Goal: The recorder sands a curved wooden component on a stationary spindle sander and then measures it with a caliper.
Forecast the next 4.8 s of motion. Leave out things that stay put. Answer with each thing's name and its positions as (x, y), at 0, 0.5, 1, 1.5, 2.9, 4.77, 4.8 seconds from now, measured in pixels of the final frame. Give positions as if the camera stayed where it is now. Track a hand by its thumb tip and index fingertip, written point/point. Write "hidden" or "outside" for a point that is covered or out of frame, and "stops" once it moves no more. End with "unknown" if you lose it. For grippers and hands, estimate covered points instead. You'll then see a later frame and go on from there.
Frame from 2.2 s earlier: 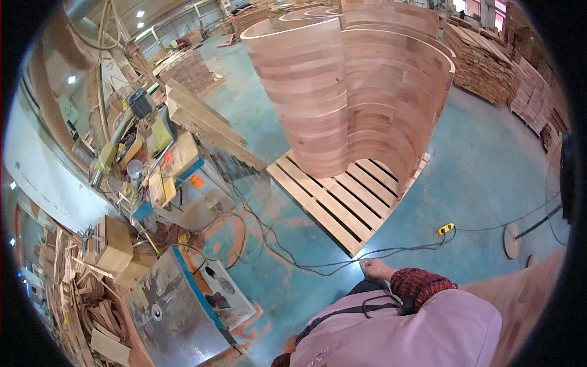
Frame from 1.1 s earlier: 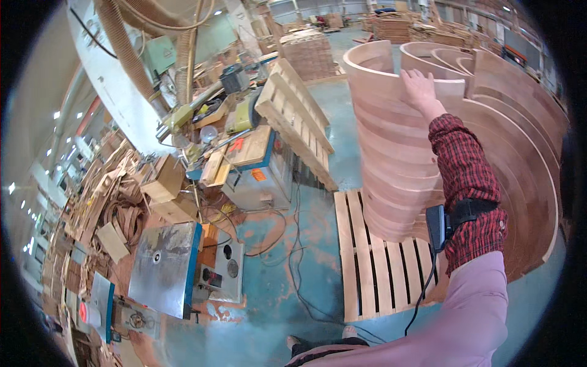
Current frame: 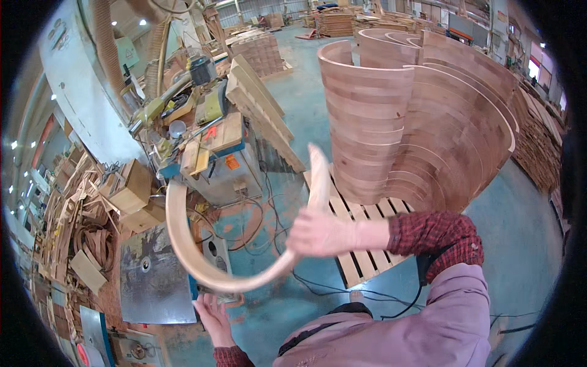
curved wooden arc piece: (229, 284) (225, 351) (200, 317) (178, 306) (193, 323) (190, 302) (189, 302)
left hand: (193, 303)/(204, 294) (188, 349)/(185, 346) (168, 320)/(167, 322) (134, 300)/(135, 299) (146, 288)/(149, 285) (143, 270)/(145, 267) (142, 270)/(145, 267)
right hand: (304, 248)/(296, 242) (241, 323)/(233, 320) (214, 283)/(207, 278) (197, 264)/(196, 248) (226, 298)/(233, 287) (221, 277)/(229, 263) (220, 277)/(227, 263)

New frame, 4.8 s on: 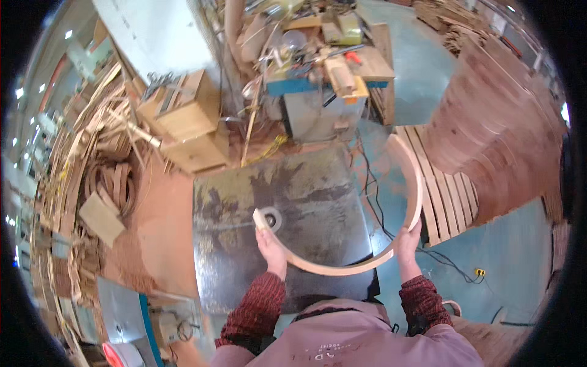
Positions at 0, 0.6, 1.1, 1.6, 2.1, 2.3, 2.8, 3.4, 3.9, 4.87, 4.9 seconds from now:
curved wooden arc piece: (360, 268) (358, 267) (350, 259) (332, 252) (324, 235) (317, 230) (300, 223) (280, 222) (266, 230) (266, 262) (266, 264)
left hand: (265, 229)/(261, 222) (262, 227)/(258, 218) (258, 216)/(254, 210) (243, 205)/(242, 201) (233, 192)/(231, 189) (225, 189)/(225, 184) (210, 187)/(212, 183) (195, 200)/(197, 195) (182, 223)/(184, 220) (191, 295)/(190, 293) (192, 297)/(191, 295)
right hand: (404, 230)/(414, 213) (404, 230)/(415, 212) (398, 224)/(409, 209) (382, 216)/(399, 202) (367, 203)/(385, 192) (360, 197)/(378, 187) (340, 185)/(358, 175) (319, 175)/(330, 160) (298, 176)/(307, 161) (268, 198)/(268, 177) (267, 198)/(267, 178)

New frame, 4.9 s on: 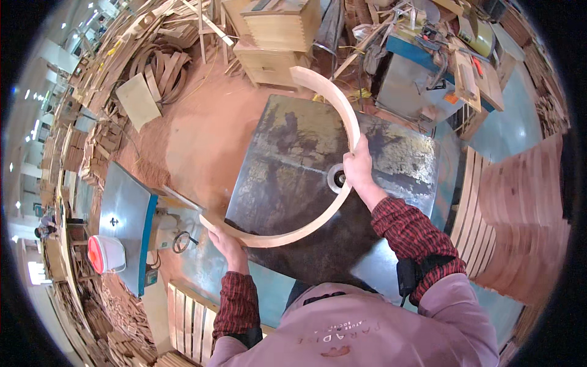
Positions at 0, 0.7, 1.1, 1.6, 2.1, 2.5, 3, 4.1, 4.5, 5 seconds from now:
curved wooden arc piece: (316, 223) (324, 249) (330, 242) (332, 245) (310, 267) (302, 281) (294, 293) (290, 301) (401, 291) (340, 277)
left hand: (214, 225)/(212, 220) (340, 246)/(324, 239) (337, 248)/(324, 249) (334, 259)/(321, 257) (304, 282)/(296, 273) (288, 290)/(283, 282) (282, 299)/(279, 294) (268, 305)/(265, 303) (348, 305)/(344, 286) (291, 262)/(287, 250)
right hand: (351, 154)/(360, 133) (349, 184)/(353, 162) (337, 137)/(340, 118) (318, 116)/(310, 101) (332, 137)/(331, 119) (345, 162)/(346, 140) (354, 187)/(359, 163) (393, 213)/(391, 198) (478, 275)/(455, 243) (331, 281)/(346, 275)

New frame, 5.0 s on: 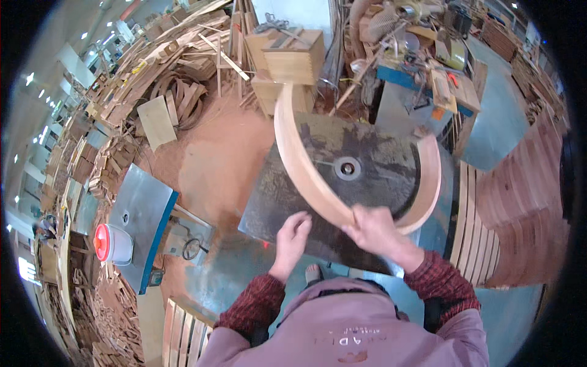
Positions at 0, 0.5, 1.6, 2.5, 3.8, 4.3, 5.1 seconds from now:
curved wooden arc piece: (353, 222) (365, 240) (350, 241) (378, 252) (360, 244) (396, 258) (414, 254)
left hand: (309, 222)/(306, 214) (279, 220)/(271, 213) (167, 207)/(181, 205) (179, 144)/(189, 151) (266, 174)/(255, 169) (322, 199)/(314, 193) (345, 194)/(335, 186)
right hand: (345, 228)/(358, 220) (326, 242)/(333, 236) (340, 249)/(344, 242) (359, 261)/(358, 252) (412, 201)/(433, 194) (450, 226)/(461, 212) (453, 239)/(462, 227)

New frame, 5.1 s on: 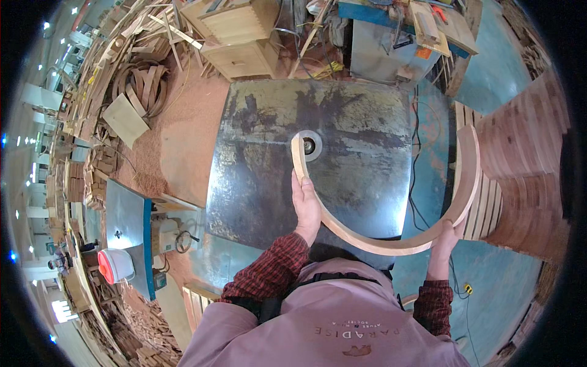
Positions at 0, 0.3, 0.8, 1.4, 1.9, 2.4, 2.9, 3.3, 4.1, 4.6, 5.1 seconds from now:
curved wooden arc piece: (396, 248) (393, 244) (387, 246) (375, 232) (358, 213) (348, 190) (333, 160) (318, 150) (287, 158) (289, 171) (284, 197)
left hand: (305, 180)/(295, 169) (305, 174)/(294, 165) (304, 178)/(294, 167) (296, 154)/(293, 146) (284, 128)/(281, 123) (277, 105)/(274, 101) (252, 91)/(251, 92) (233, 95)/(230, 94) (194, 146)/(192, 148) (194, 182)/(175, 174) (207, 209)/(187, 201)
right hand: (447, 221)/(459, 206) (448, 218)/(460, 203) (447, 224)/(458, 208) (438, 218)/(452, 208) (425, 201)/(447, 197) (413, 180)/(436, 180) (394, 143)/(416, 144) (375, 124)/(398, 122) (328, 104)/(345, 90) (310, 114)/(323, 97) (299, 131)/(309, 113)

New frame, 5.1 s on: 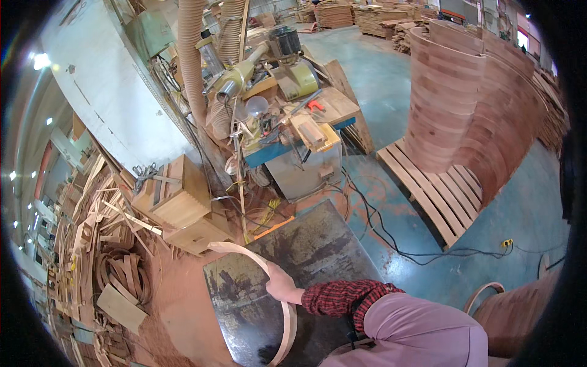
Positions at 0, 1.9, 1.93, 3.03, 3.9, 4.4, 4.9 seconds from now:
curved wooden arc piece: (290, 328) outside outside outside (187, 335) (285, 259) (399, 246)
left hand: (237, 364)/(218, 364) outside outside outside (244, 359)/(227, 351) (326, 307)/(313, 299) (331, 276)/(325, 261)
right hand: (271, 280)/(269, 264) (288, 284)/(273, 271) (290, 285)/(275, 271) (317, 299)/(307, 285) (322, 323)/(317, 290) (407, 275)/(401, 258) (458, 304)/(457, 297)

